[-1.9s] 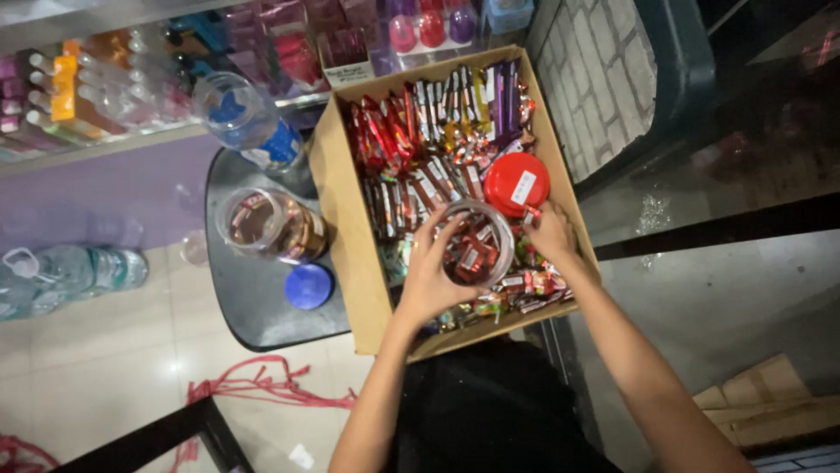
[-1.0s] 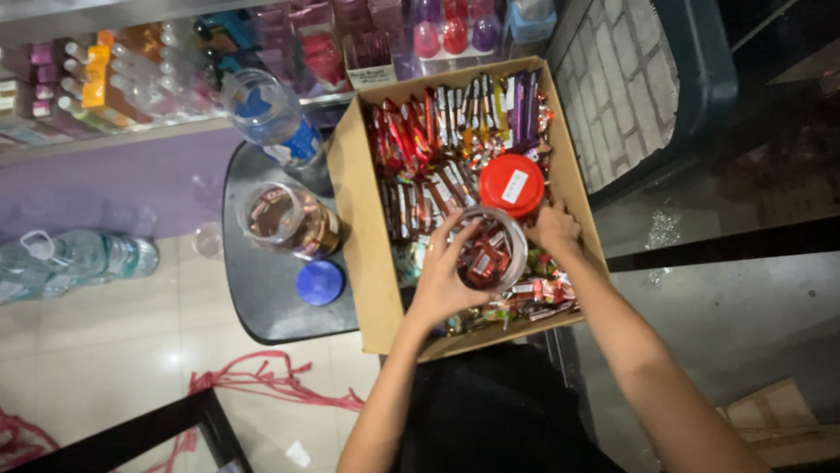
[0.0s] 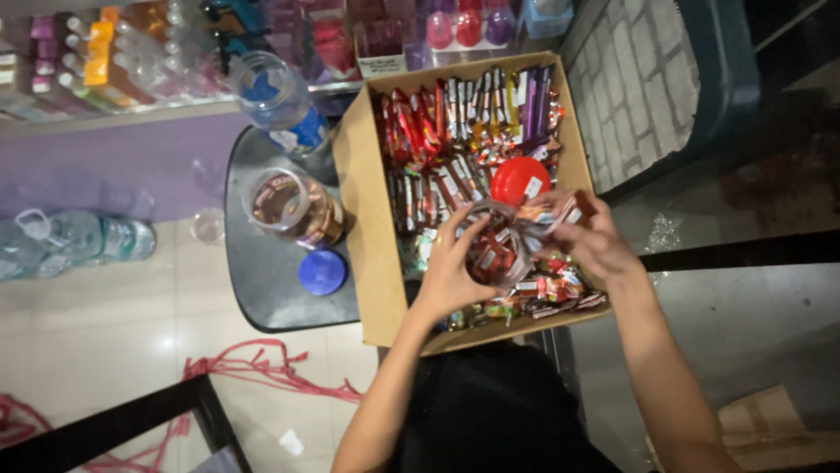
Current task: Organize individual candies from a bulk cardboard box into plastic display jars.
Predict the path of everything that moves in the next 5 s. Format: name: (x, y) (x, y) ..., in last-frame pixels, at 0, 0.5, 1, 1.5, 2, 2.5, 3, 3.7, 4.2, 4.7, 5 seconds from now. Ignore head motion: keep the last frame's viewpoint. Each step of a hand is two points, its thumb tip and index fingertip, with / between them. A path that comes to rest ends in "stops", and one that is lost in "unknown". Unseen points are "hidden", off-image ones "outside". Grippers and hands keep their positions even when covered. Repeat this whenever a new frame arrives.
clear plastic jar with green label: (495, 247) (494, 247) (495, 248) (491, 248) (493, 247) (492, 250) (472, 241) (457, 232) stops
bunch of brown and orange wrapped candies: (547, 218) (515, 244) (512, 238) (498, 244) hidden hidden hidden hidden hidden hidden hidden
bunch of brown wrapped candies: hidden hidden hidden hidden (540, 287) (527, 287) (524, 244) (506, 248) (513, 263) (542, 215) (506, 214)
left hand: (500, 293)/(485, 216) (500, 289)/(482, 217) (498, 292)/(481, 216) (497, 295)/(480, 216) (498, 293)/(475, 210) (498, 295)/(476, 214) (484, 282)/(450, 201) (474, 270)/(444, 198) (472, 276)/(451, 203) (472, 276)/(448, 206) (470, 277)/(442, 207)
right hand: (555, 227)/(550, 205) (517, 249)/(523, 238) (515, 235)/(520, 228) (508, 239)/(508, 222) (544, 233)/(543, 223) (515, 298)/(525, 264) (525, 252)/(522, 226) (507, 280)/(509, 251) (501, 279)/(506, 255) (526, 221)/(527, 209) (488, 229)/(482, 194)

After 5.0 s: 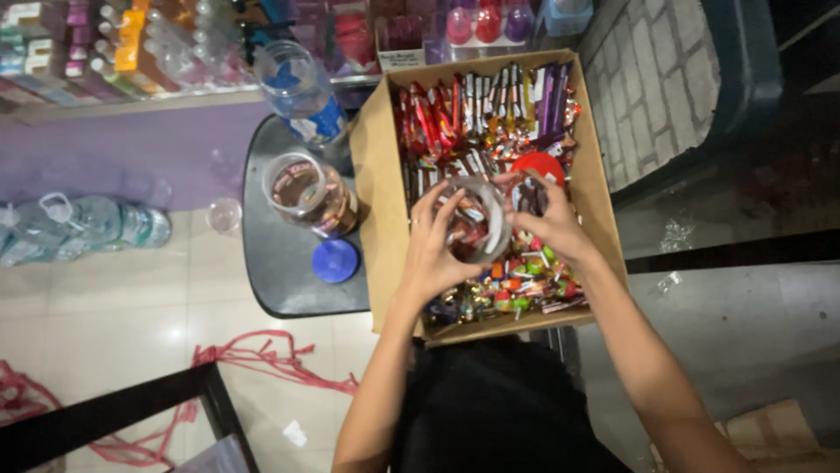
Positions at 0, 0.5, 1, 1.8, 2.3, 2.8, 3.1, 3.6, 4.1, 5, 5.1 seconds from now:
bunch of brown wrapped candies: (528, 196) (490, 211) (478, 208) hidden hidden hidden hidden hidden hidden hidden hidden
bunch of brown wrapped candies: hidden hidden hidden hidden (571, 270) (570, 269) (574, 280) (552, 207) (523, 200) (493, 207) (489, 209)
right hand: (505, 217)/(500, 182) (498, 222)/(490, 195) (498, 227)/(493, 212) (533, 309)/(518, 276) (573, 279)/(573, 263) (565, 307)/(560, 270) (576, 294)/(572, 279) (534, 224)/(534, 204) (504, 209)/(508, 198) (478, 232)/(484, 189) (487, 226)/(482, 192)

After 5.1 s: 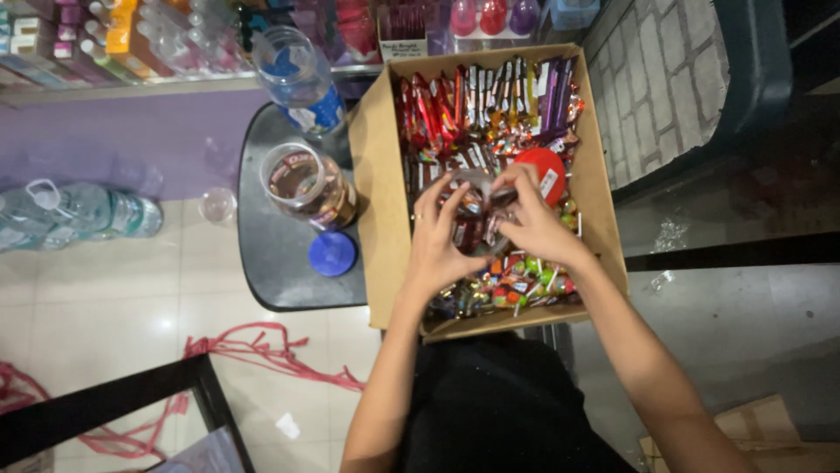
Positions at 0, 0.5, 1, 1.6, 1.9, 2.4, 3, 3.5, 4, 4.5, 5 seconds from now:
bunch of brown wrapped candies: hidden hidden hidden hidden hidden (552, 294) (546, 293) (557, 291) (586, 237) (510, 195) (497, 194)
left hand: (487, 256)/(465, 183) (490, 259)/(465, 185) (491, 257)/(465, 182) (491, 255)/(470, 182) (493, 255)/(471, 182) (493, 255)/(474, 185) (492, 255)/(475, 187) (491, 256)/(475, 190) (490, 257)/(473, 193) (488, 260)/(447, 182) (487, 263)/(445, 187)
right hand: (498, 220)/(494, 185) (501, 209)/(510, 186) (521, 286)/(511, 265) (587, 282)/(582, 272) (585, 276)/(582, 270) (564, 306)/(546, 283) (558, 293)/(537, 284) (569, 299)/(563, 286) (589, 250)/(581, 230) (524, 210)/(516, 184) (509, 203)/(506, 186)

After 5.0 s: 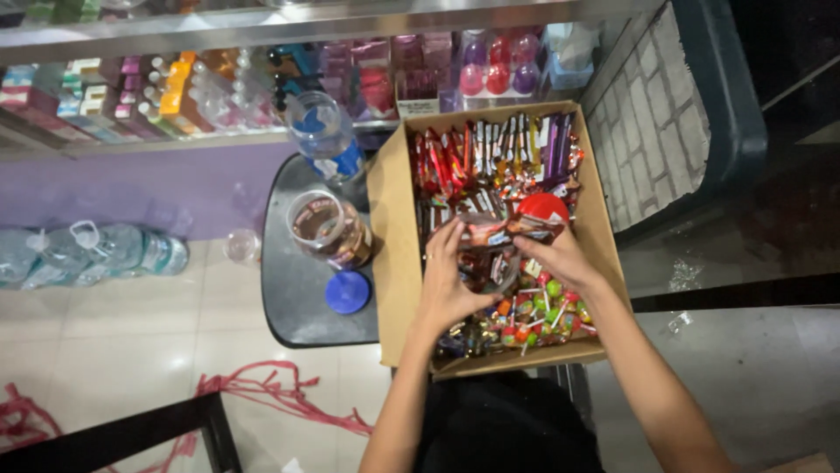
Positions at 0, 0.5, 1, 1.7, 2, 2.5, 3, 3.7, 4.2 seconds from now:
red lid with white sticker: (542, 214) (542, 214) (542, 214) (542, 214) (542, 214) (542, 214) (531, 212) (477, 253) (476, 258)
brown and orange wrapped candy: hidden hidden hidden (555, 302) (547, 245) (504, 237) hidden hidden hidden
left hand: (497, 295)/(459, 222) (497, 296)/(462, 224) (499, 297)/(462, 224) (497, 293)/(465, 221) (498, 294)/(465, 222) (501, 295)/(465, 223) (500, 298)/(461, 227) (496, 297)/(438, 229) (491, 296)/(441, 232)
right hand: (517, 240)/(514, 224) (506, 249)/(503, 230) (531, 268)/(531, 255) (564, 303)/(565, 303) (572, 243)/(575, 239) (525, 235)/(528, 234) (515, 242)/(542, 185) (486, 299)/(459, 225) (494, 302)/(456, 235)

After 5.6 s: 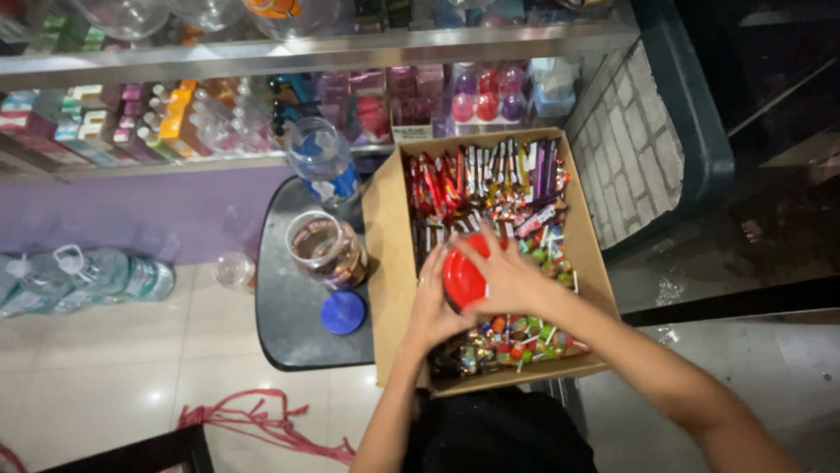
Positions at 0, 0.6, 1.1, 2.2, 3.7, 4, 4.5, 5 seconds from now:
clear plastic jar with green label: (470, 279) (471, 280) (475, 273) outside outside outside outside outside
red lid with white sticker: (472, 272) (476, 275) (480, 268) outside outside outside outside hidden
left hand: (476, 310)/(447, 249) (482, 321)/(448, 251) (485, 309)/(452, 244) outside outside outside outside (372, 143)/(364, 141)
right hand: (471, 319)/(452, 240) (486, 317)/(445, 250) (473, 310)/(460, 243) outside outside outside outside (427, 130)/(426, 123)

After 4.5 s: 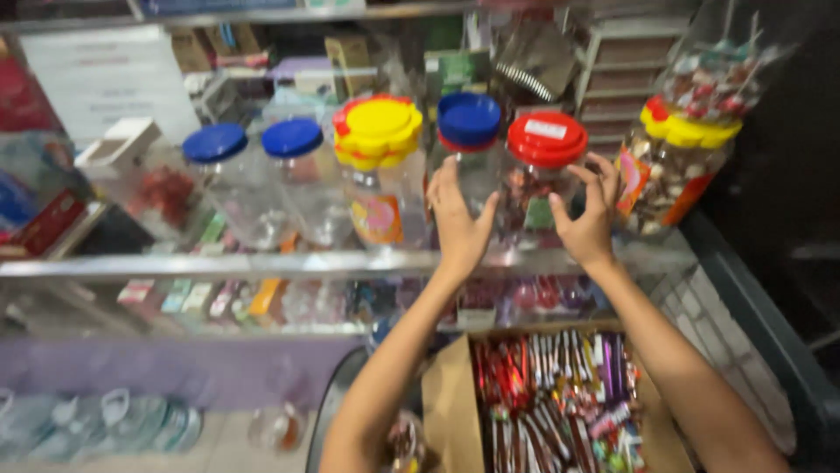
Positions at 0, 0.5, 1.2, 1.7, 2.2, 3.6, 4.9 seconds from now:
clear plastic jar with brown label: (404, 444) (404, 444) (383, 456) (454, 444) outside outside outside
left hand: (495, 196)/(450, 159) (448, 385)/(439, 379) outside/(355, 429) outside/(421, 413) outside/(546, 452) outside/(535, 455) outside/(480, 453)
right hand: (552, 197)/(574, 167) (496, 372)/(496, 365) outside/(398, 466) outside outside outside outside

